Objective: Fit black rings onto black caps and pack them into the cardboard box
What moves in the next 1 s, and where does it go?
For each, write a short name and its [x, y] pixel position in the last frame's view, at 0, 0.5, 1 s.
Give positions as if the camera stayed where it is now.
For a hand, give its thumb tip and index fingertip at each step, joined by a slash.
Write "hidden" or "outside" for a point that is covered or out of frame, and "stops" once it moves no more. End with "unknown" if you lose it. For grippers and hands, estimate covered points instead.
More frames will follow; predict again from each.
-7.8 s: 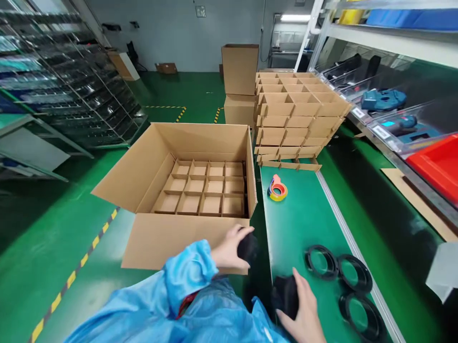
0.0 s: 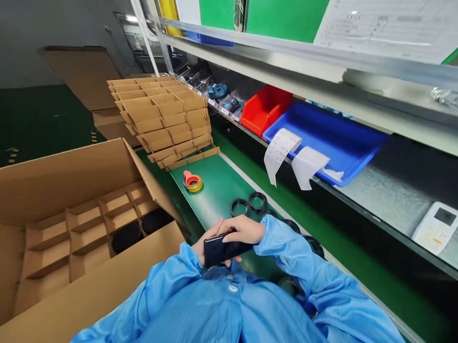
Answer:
black smartphone: [225, 248] [222, 261] [225, 262]
left hand: [225, 223]/[242, 236] [222, 251]/[233, 247] [200, 265]/[219, 235]
right hand: [223, 239]/[219, 236] [242, 237]/[237, 233] [247, 260]/[241, 260]

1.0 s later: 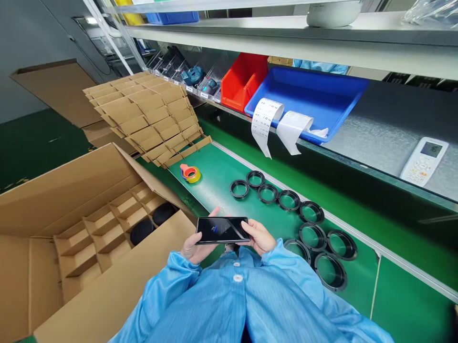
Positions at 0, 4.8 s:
right hand: [242, 224]/[240, 228] [428, 246]/[419, 253]

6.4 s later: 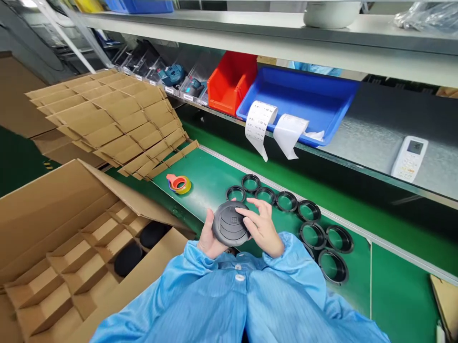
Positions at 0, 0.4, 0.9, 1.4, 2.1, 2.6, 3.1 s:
round black vent cap: [233, 223] [244, 229] [244, 225] [228, 223] [225, 200] [230, 206] [190, 274]
left hand: [210, 210]/[232, 202] [226, 211]/[247, 208] [225, 206]/[245, 206] [220, 209]/[232, 214] [198, 226]/[203, 225] [207, 227]/[208, 230] [181, 274]/[178, 267]
right hand: [249, 219]/[240, 211] [256, 221]/[245, 220] [264, 223]/[249, 213] [227, 242]/[229, 204] [219, 207]/[225, 189] [228, 217]/[224, 197] [197, 290]/[182, 256]

